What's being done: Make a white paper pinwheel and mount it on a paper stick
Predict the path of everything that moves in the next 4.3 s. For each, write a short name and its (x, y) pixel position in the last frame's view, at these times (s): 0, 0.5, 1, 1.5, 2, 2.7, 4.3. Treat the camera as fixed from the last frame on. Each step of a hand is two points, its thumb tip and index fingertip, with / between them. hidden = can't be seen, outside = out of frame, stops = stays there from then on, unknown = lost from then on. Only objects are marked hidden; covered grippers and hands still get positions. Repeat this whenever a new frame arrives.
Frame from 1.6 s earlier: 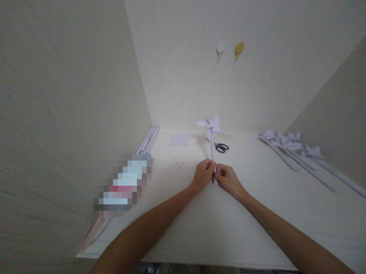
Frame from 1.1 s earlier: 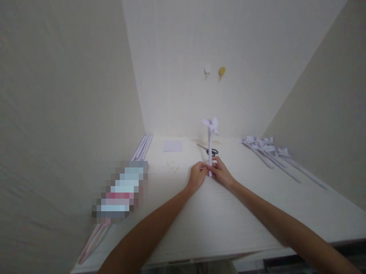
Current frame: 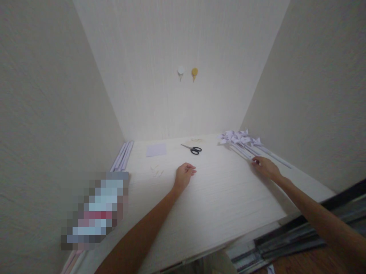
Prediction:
right hand: (253, 162)/(252, 161) (253, 163)/(253, 162) (253, 162)/(252, 160) (250, 160)/(250, 159) (246, 158)/(247, 157) (247, 158)/(249, 159) (202, 199)/(207, 202)

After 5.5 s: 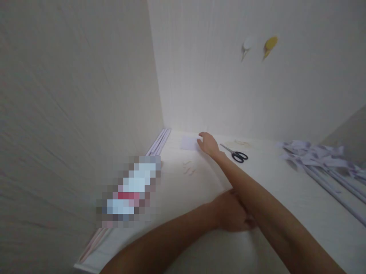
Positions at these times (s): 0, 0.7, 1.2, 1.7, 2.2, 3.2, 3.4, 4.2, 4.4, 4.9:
left hand: (259, 223)/(268, 210) (253, 228)/(261, 204) (256, 224)/(261, 199) (258, 217)/(259, 196) (257, 218)/(259, 196) (212, 155)/(211, 157) (200, 146)/(197, 143) (202, 149)/(193, 149) stops
right hand: (199, 139)/(199, 136) (188, 144)/(198, 138) (189, 144)/(198, 137) (190, 143)/(197, 137) (190, 142)/(197, 135) (220, 168)/(219, 152) (218, 171)/(216, 157) (218, 172)/(215, 162) stops

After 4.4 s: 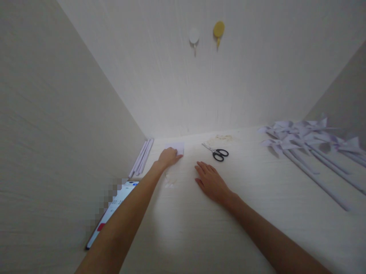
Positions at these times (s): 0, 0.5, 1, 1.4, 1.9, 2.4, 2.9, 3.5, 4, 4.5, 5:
white square paper sheet: (176, 148) (176, 148) (176, 148) (176, 148) (176, 148) (176, 148) (176, 148) (176, 148) (176, 147) (179, 135) (205, 163)
left hand: (182, 155)/(176, 156) (182, 155)/(174, 157) (181, 155)/(173, 157) (182, 154)/(173, 157) (182, 155)/(173, 157) (182, 154)/(173, 157) (183, 155)/(173, 156) (182, 154)/(174, 157) (176, 152)/(173, 155) (170, 141)/(171, 144) (191, 167)/(188, 178)
right hand: (198, 178)/(195, 167) (198, 178)/(195, 167) (198, 178)/(195, 167) (197, 178)/(194, 168) (196, 179)/(200, 183) (197, 179)/(199, 182) (197, 179)/(199, 182) (197, 179)/(199, 182) (196, 179)/(199, 182) (197, 180)/(199, 184) (226, 168)/(220, 172)

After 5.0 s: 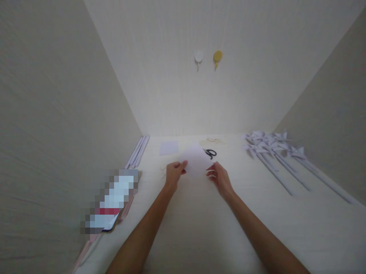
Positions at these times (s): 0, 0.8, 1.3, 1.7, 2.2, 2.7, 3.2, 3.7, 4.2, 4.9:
white square paper sheet: (196, 161) (196, 173) (198, 172) (198, 172) (198, 168) (200, 175) (196, 172) (195, 168) (198, 166) (200, 164)
left hand: (187, 161)/(183, 170) (183, 165)/(185, 172) (186, 167)/(188, 171) (186, 167)/(186, 162) (192, 170)/(186, 162) (191, 170)/(190, 165) (186, 166)/(184, 161) (185, 171)/(188, 163) (188, 166)/(188, 164) (189, 167)/(190, 168)
right hand: (215, 163)/(209, 167) (208, 168)/(211, 178) (211, 166)/(213, 176) (212, 167)/(211, 165) (212, 168)/(213, 164) (214, 173)/(207, 164) (207, 172)/(206, 170) (209, 172)/(207, 166) (209, 168)/(210, 166) (210, 167)/(210, 168)

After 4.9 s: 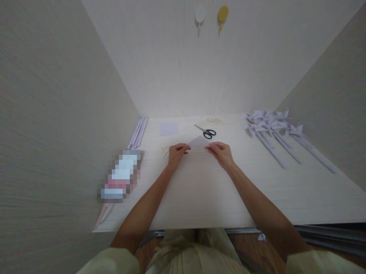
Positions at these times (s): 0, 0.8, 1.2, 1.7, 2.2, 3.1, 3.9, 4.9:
white square paper sheet: (200, 142) (200, 143) (200, 143) (205, 146) (201, 156) stops
left hand: (189, 145)/(190, 146) (189, 146)/(189, 147) (189, 146)/(188, 147) (202, 158)/(195, 147) (202, 153)/(200, 153) (202, 156)/(200, 154) stops
right hand: (210, 145)/(210, 146) (210, 145)/(211, 147) (209, 146)/(210, 147) (216, 142)/(222, 140) (208, 147)/(211, 145) (211, 143)/(210, 143) (211, 143)/(209, 144) (212, 142)/(212, 147)

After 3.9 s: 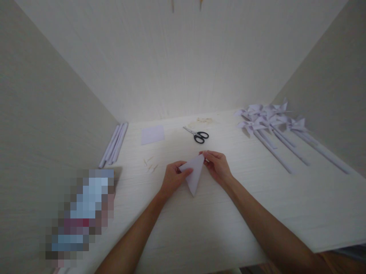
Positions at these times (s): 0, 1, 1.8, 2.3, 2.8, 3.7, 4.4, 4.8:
white square paper sheet: (194, 171) (195, 172) (197, 176) (193, 198) (192, 192) (185, 182) (185, 165) (192, 162)
left hand: (193, 169)/(192, 167) (193, 170)/(192, 169) (196, 173)/(194, 173) (192, 166)/(193, 176) (185, 164)/(188, 170) (178, 158)/(183, 162) (167, 154)/(172, 153) (172, 155)/(176, 155)
right hand: (203, 152)/(201, 153) (204, 151)/(205, 157) (201, 156)/(204, 164) (189, 172)/(196, 179) (186, 175)/(191, 180) (186, 174)/(190, 177) (197, 158)/(198, 155) (207, 152)/(207, 147)

